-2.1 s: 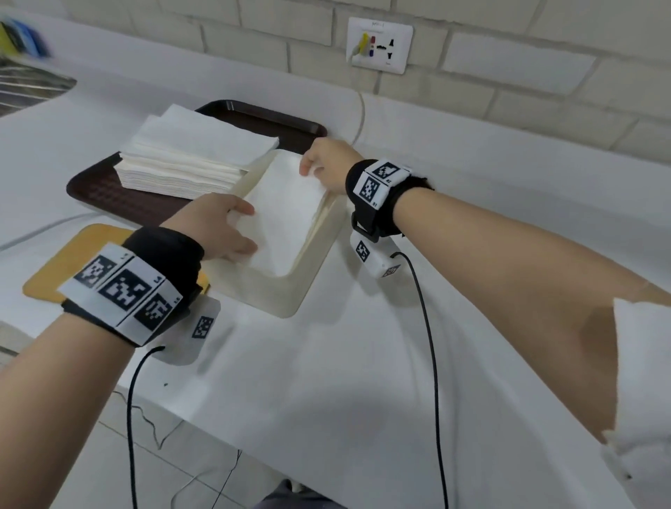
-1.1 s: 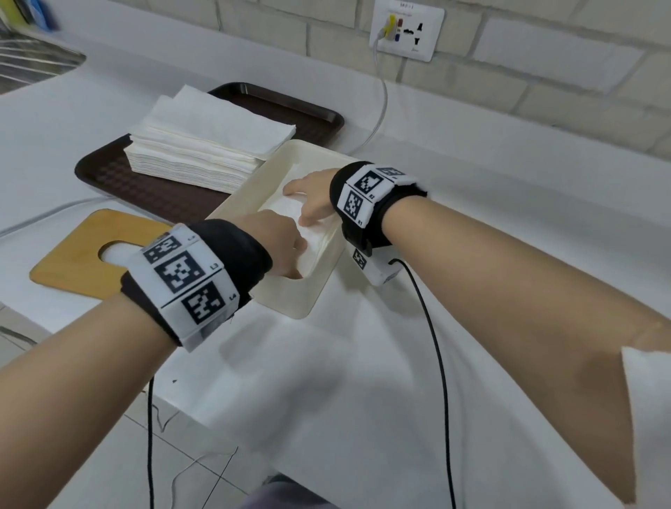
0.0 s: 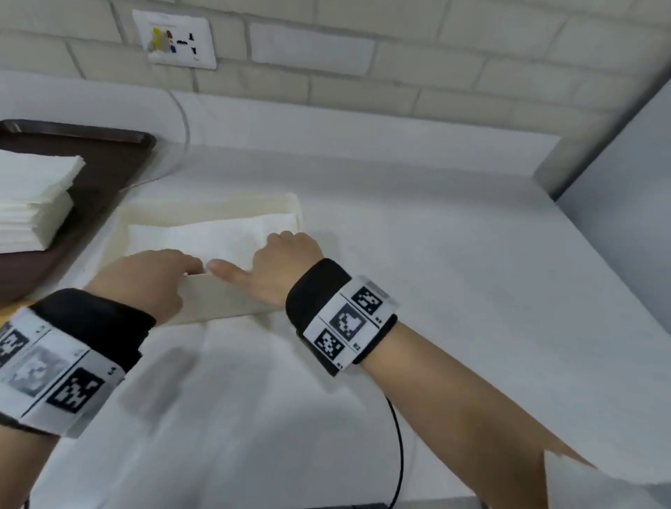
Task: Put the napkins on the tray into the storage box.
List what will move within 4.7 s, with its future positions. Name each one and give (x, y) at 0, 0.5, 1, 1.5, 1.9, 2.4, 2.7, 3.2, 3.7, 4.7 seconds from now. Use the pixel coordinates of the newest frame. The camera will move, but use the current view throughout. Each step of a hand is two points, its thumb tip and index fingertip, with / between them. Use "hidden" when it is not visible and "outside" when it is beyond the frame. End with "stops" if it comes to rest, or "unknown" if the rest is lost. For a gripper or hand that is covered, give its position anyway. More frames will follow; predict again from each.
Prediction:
cream plastic storage box: (204, 257) (230, 282) (202, 316) stops
bunch of white napkins: (215, 241) (232, 267) (171, 295) stops
bunch of white napkins: (26, 176) (26, 176) (26, 176) (26, 176) (5, 174) outside outside outside outside (134, 170)
left hand: (164, 289)/(204, 267) (171, 310)/(206, 280) (70, 319)/(94, 275) outside outside outside outside outside outside outside
right hand: (214, 264)/(271, 283) (247, 321)/(246, 283) (48, 251)/(86, 243) unknown

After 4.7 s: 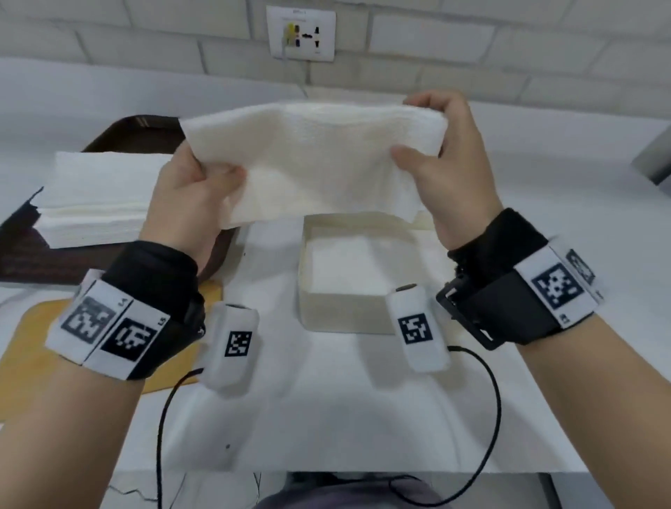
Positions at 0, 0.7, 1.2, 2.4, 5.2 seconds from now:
bunch of white napkins: (315, 161) (337, 171) (345, 182) (395, 228) (378, 255)
thick bunch of white napkins: (110, 184) (110, 184) (110, 184) (110, 184) (143, 180)
left hand: (244, 171)/(239, 133) (294, 135)/(290, 125) (344, 169)/(318, 148) (329, 232)/(338, 190) (99, 191)/(63, 191)
right hand: (393, 153)/(407, 102) (366, 143)/(358, 135) (361, 170)/(370, 150) (474, 212)/(470, 174) unknown

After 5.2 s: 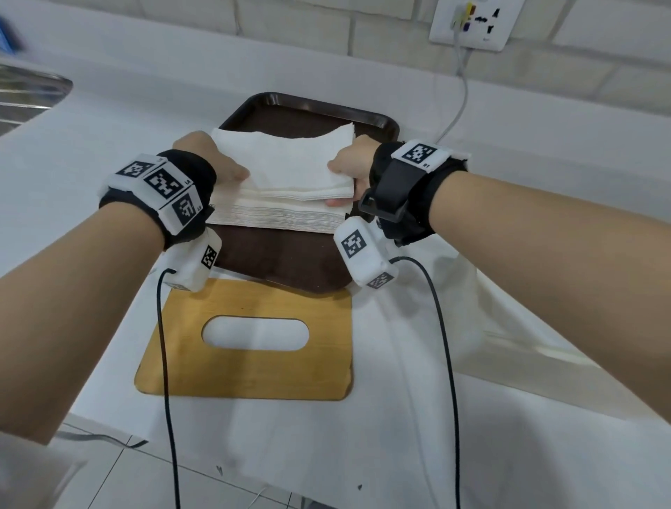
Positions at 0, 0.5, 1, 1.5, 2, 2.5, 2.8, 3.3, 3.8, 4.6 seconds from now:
thick bunch of white napkins: (285, 166) (286, 164) (275, 126) (312, 69) (573, 249) (557, 428) (558, 426) (540, 412) (546, 409) (548, 406)

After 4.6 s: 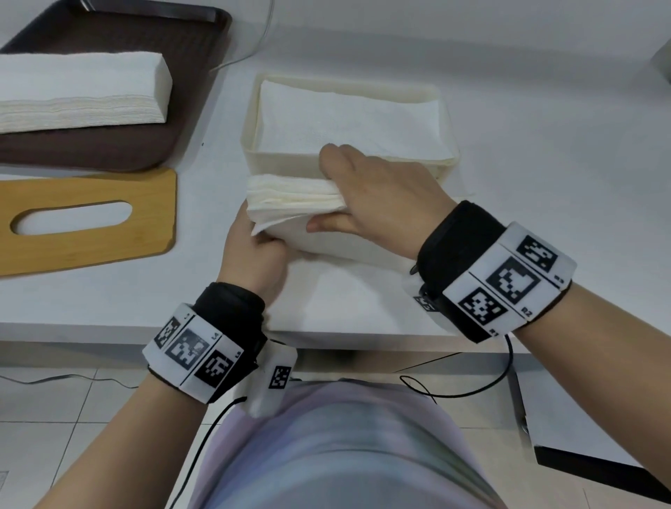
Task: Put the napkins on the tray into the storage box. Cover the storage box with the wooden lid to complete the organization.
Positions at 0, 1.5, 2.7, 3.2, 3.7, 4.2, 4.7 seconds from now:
slotted wooden lid: (73, 219) (73, 219) (73, 219) (70, 218) (103, 237) (160, 58) (352, 83)
thick bunch of white napkins: (335, 213) (355, 118) (351, 65) stops
left hand: (287, 238)/(295, 192) (315, 127)/(298, 101) (119, 63)/(143, 100) (49, 214)/outside (42, 228)/outside (138, 42)/outside (308, 159)/(322, 29)
right hand: (297, 217)/(321, 164) (401, 120)/(406, 104) (201, 106)/(203, 107) (132, 188)/(154, 175) (126, 295)/(127, 165) (234, 182)/outside (379, 171)/(345, 39)

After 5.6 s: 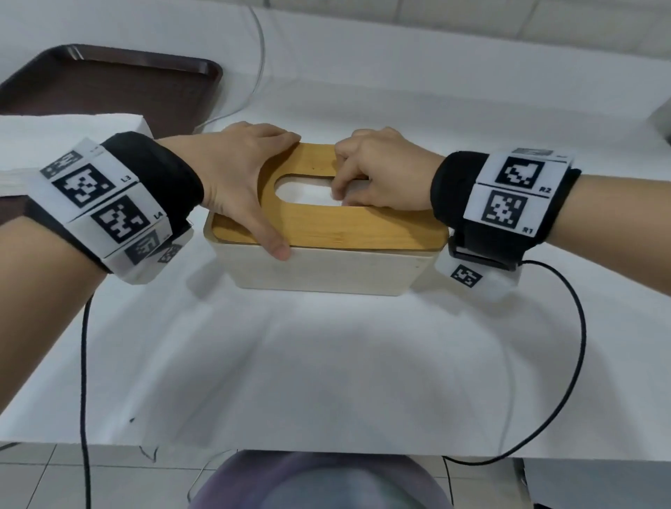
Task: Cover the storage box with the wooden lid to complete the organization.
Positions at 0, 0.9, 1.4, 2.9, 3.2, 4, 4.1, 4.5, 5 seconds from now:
slotted wooden lid: (327, 197) (333, 206) (330, 208) (343, 215) stops
thick bunch of white napkins: (315, 193) (315, 193) (315, 193) (352, 204) (352, 201) (340, 196) (338, 197) (363, 185) (377, 177)
left hand: (292, 261)/(301, 141) (297, 270)/(308, 154) (295, 270)/(307, 153) (343, 204)/(332, 193) (327, 197)/(307, 189) (312, 179)/(298, 173) (311, 186)/(292, 172) (322, 168)/(315, 161) (326, 153)/(318, 154)
right hand: (334, 198)/(328, 198) (349, 186)/(346, 199) (338, 200)/(341, 199) (375, 196)/(385, 197) (383, 186)/(385, 183) (372, 194)/(371, 189) (368, 195)/(370, 196) (395, 173)/(398, 176) (404, 161)/(409, 158)

